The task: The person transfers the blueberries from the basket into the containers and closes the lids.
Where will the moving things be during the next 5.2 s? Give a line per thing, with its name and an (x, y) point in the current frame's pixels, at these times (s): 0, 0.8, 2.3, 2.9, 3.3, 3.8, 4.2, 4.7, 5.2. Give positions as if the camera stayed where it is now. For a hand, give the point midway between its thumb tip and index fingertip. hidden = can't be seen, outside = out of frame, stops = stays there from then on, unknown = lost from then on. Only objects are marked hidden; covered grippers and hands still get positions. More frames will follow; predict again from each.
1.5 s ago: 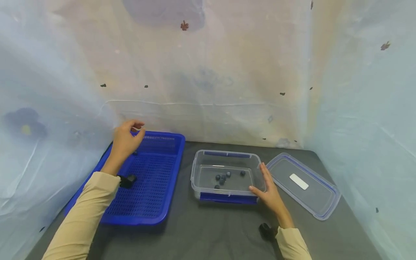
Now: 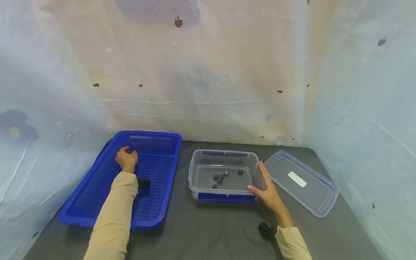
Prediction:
blueberry: hidden (133, 153) (130, 145) (129, 137) (134, 137) (154, 140) (175, 145) (202, 156) (210, 163)
left hand: (127, 150) (129, 154) (130, 143) (131, 135) (141, 133) (162, 137) (181, 143) (203, 156) (210, 164)

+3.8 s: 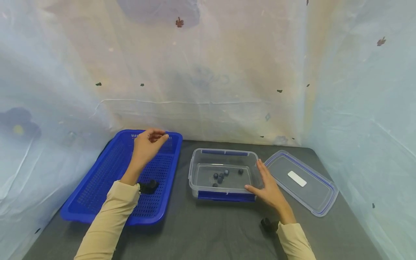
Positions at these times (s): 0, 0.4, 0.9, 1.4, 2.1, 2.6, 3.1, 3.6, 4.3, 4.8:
blueberry: (155, 138) (175, 143) (202, 154) (210, 161) (214, 163) (215, 171) (215, 176) (215, 177) (214, 179) hidden
left hand: (163, 135) (182, 141) (203, 154) (210, 162) (215, 164) (214, 173) (212, 179) (213, 176) (216, 168) (241, 147)

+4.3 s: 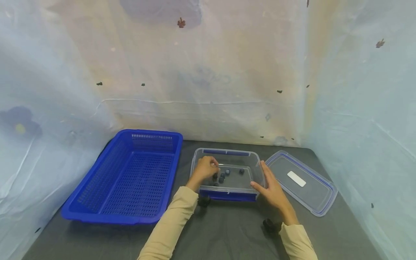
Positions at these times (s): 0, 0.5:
left hand: (216, 168) (241, 147)
right hand: (255, 173) (292, 162)

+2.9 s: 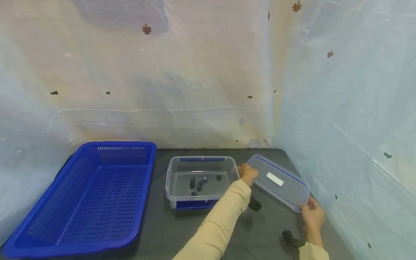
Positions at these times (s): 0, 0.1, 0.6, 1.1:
clear plastic lid with blue trim: (278, 182) (279, 182) (283, 180) (284, 172)
left hand: (248, 172) (249, 172) (252, 166) (254, 154)
right hand: (306, 203) (309, 203) (315, 203) (317, 194)

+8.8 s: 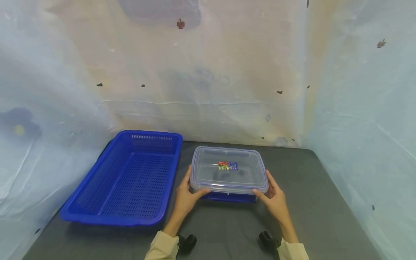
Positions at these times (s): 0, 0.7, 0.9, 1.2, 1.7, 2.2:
left hand: (196, 178) (196, 181) (199, 182) (212, 191) (210, 188) (213, 190)
right hand: (259, 182) (259, 184) (259, 184) (244, 193) stops

